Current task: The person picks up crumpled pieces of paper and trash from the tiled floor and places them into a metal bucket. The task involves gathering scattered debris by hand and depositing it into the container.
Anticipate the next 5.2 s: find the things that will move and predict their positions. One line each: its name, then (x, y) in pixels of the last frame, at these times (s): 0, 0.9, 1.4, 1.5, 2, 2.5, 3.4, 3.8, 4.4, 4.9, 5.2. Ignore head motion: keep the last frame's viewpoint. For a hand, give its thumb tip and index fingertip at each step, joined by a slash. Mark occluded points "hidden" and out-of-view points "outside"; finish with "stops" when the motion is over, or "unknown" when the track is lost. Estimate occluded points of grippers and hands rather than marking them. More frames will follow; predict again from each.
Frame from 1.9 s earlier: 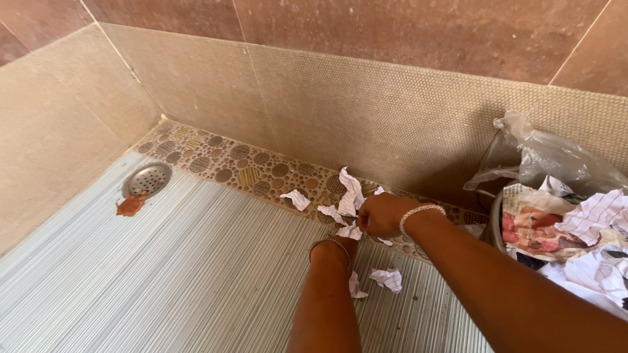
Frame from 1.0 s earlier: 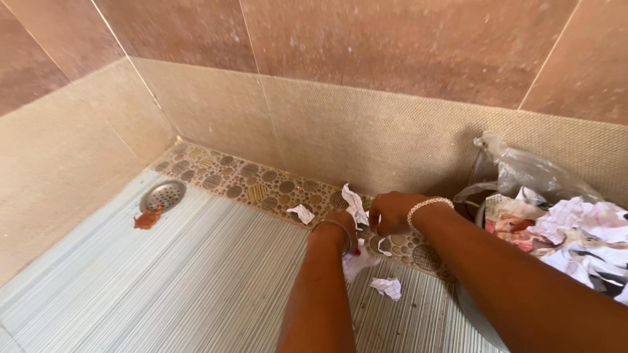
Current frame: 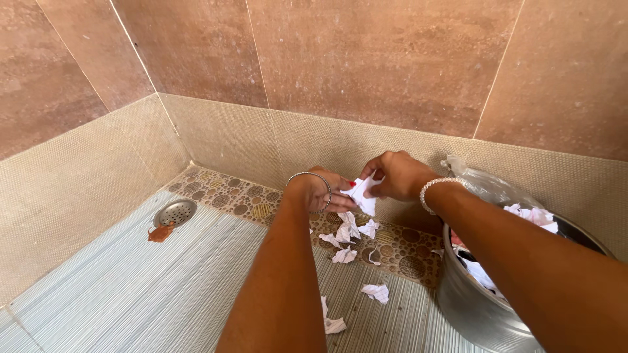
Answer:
crumpled white paper piece: (363, 193) (469, 206) (506, 218) (506, 218) (506, 218) (506, 218) hidden hidden hidden hidden hidden
small white paper scrap: hidden (344, 225) (339, 226) (339, 227) (391, 181) (443, 195) (501, 217) hidden hidden hidden hidden
left hand: (350, 184)/(354, 190) (329, 209)/(325, 205) (328, 211)/(327, 206) (330, 213)/(328, 208) (380, 172)/(382, 166) (364, 185)/(362, 186) (348, 208)/(343, 212) (334, 215)/(328, 223) (325, 221)/(319, 219) (337, 230)/(330, 218) (341, 234)/(335, 218)
right hand: (367, 197)/(366, 178) (477, 190)/(478, 192) (520, 192)/(521, 195) (508, 187)/(509, 188) (411, 177)/(416, 174) (455, 183)/(461, 188) (469, 193)/(468, 196) (422, 205)/(423, 202) (384, 217)/(382, 215) (366, 230)/(361, 219) (363, 232)/(356, 213)

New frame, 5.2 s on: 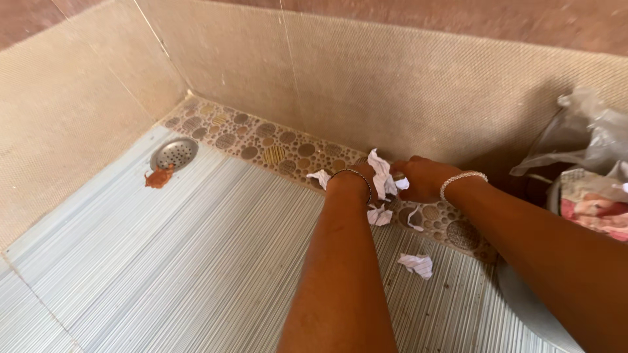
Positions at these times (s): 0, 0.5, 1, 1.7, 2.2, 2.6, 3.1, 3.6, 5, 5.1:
crumpled lined paper piece: (381, 185) (384, 181) (395, 221) (407, 193) (512, 170) outside outside stops
twisted white paper scrap: (366, 218) (371, 224) (375, 229) (370, 237) stops
left hand: (372, 199)/(363, 176) (381, 202)/(370, 172) (373, 216)/(369, 195) (387, 184)/(388, 180) (363, 193)/(362, 188) (375, 191)/(373, 186) (369, 194)/(367, 187) (365, 193)/(363, 187) (348, 206)/(347, 201) (353, 209)/(353, 204)
right hand: (402, 199)/(392, 172) (379, 200)/(376, 165) (388, 217)/(391, 218) (405, 183)/(400, 173) (508, 149)/(493, 141) outside/(614, 180) outside (580, 167)/(575, 166) (422, 207)/(415, 196) (417, 210)/(409, 194)

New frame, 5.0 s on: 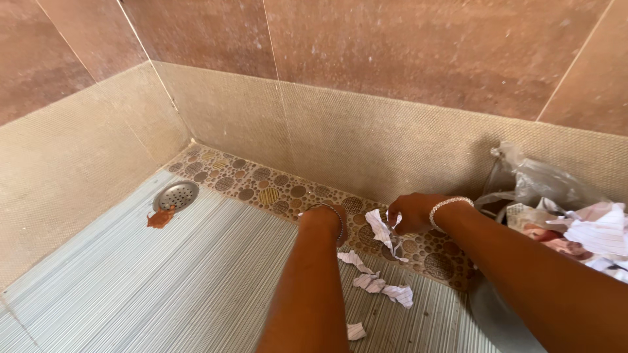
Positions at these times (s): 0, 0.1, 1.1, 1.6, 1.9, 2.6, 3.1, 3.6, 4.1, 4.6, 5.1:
long crumpled white paper: (379, 227) (379, 227) (373, 211) (379, 238) (375, 235) (478, 234) (558, 263) outside hidden hidden hidden
twisted white paper scrap: (353, 260) (353, 260) (353, 260) (364, 244) (362, 240) (354, 228) (370, 213) (369, 222) (369, 216) (373, 209) (415, 182)
left hand: (336, 236)/(336, 232) (340, 239)/(341, 234) (355, 253)/(356, 249) (351, 244)/(351, 240) (347, 232)/(349, 227) (335, 220)/(329, 211) (345, 210)/(340, 201) (339, 215)/(337, 205) (342, 212)/(340, 206) (354, 203)/(352, 199) (394, 180)/(401, 176)
right hand: (398, 236)/(394, 226) (395, 238)/(389, 225) (373, 239)/(372, 221) (389, 240)/(378, 242) (389, 225)/(382, 223) (464, 200)/(458, 194) (479, 194)/(468, 188) (567, 204)/(553, 196) (584, 205)/(563, 194) (504, 175)/(494, 176) (435, 185)/(427, 179)

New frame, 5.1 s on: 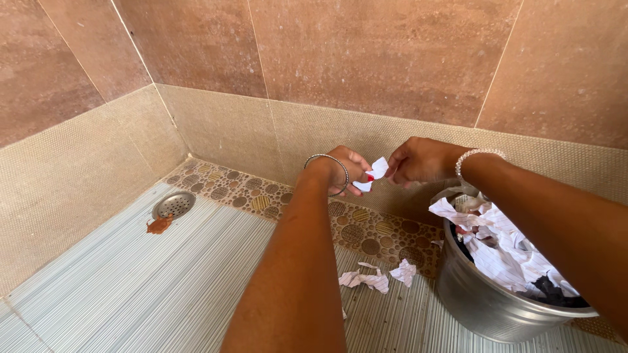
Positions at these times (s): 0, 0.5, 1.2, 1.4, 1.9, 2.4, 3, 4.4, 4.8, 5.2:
twisted white paper scrap: (372, 175) (390, 173) hidden hidden hidden hidden hidden hidden hidden hidden
small crumpled pinkish paper: (350, 279) (350, 279) (350, 279) (350, 279) (350, 279) (350, 279) (350, 279) (364, 237) (367, 215) (430, 191)
left hand: (363, 180)/(369, 177) (365, 183)/(365, 182) (341, 195)/(339, 199) (336, 198)/(328, 208) (326, 202)/(317, 209) (300, 208)/(295, 210) (311, 232)/(306, 228) (361, 247)/(344, 226) (350, 226)/(351, 217) (331, 215)/(329, 209)
right hand: (394, 182)/(389, 179) (402, 167)/(408, 171) (529, 185)/(536, 188) (511, 172)/(525, 178) (413, 183)/(410, 180) (379, 199)/(378, 200) (370, 261)/(363, 256) (369, 245)/(361, 231) (372, 211)/(372, 205) (443, 185)/(441, 182)

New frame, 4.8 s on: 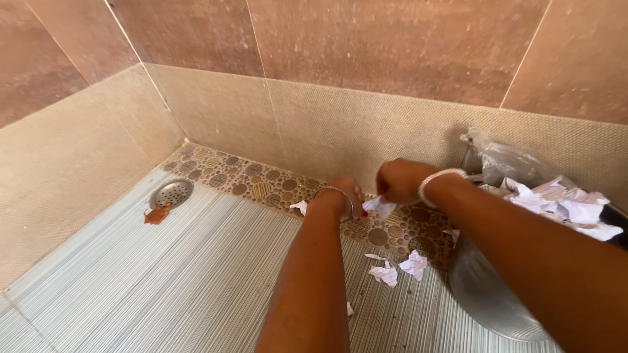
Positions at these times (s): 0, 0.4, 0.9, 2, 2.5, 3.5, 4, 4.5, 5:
small crumpled pinkish paper: (378, 207) (452, 179) (527, 181) hidden hidden hidden hidden hidden hidden
short white paper strip: (327, 290) (327, 290) (327, 290) (327, 290) (338, 274) (357, 246) (378, 188) (498, 169) (521, 181)
left hand: (359, 218)/(360, 209) (338, 209)/(335, 201) (341, 211)/(336, 201) (311, 248)/(307, 236) (336, 273)/(333, 260) (350, 246)/(339, 241) (364, 191)/(363, 187) (323, 204)/(324, 205) (322, 212)/(322, 213)
right hand: (383, 203)/(383, 196) (468, 173)/(466, 169) (582, 201)/(562, 189) (394, 201)/(390, 201) (365, 217)/(365, 216) (375, 230)/(366, 223) (391, 185)/(390, 189) (505, 164)/(501, 163) (554, 146)/(555, 162)

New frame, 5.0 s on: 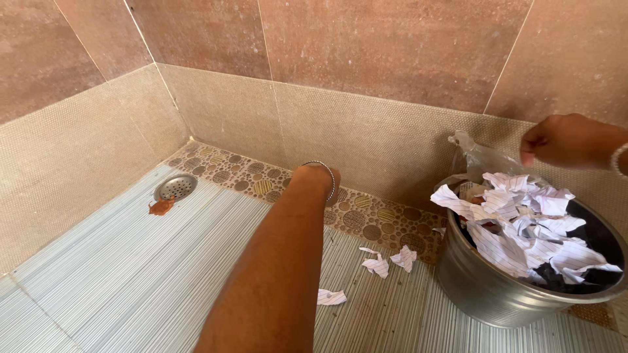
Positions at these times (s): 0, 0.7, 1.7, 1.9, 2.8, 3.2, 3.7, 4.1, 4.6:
elongated lined paper scrap: (331, 297) (331, 297) (307, 294) (319, 276) (388, 169) (431, 156) (536, 194) (528, 206) hidden
left hand: (321, 204)/(321, 205) (322, 232)/(322, 231) (348, 292)/(348, 290) (347, 285)/(347, 283) (370, 158)/(371, 151) (366, 145)/(368, 144) (339, 189)/(336, 189) (337, 189)/(334, 187) (314, 191)/(313, 188)
right hand: (528, 151)/(530, 165) (405, 182)/(403, 186) (368, 205)/(365, 210) (367, 204)/(363, 209) (391, 186)/(385, 159) (444, 164)/(447, 163) (546, 172)/(539, 171) (506, 157)/(501, 158) (429, 178)/(428, 179)

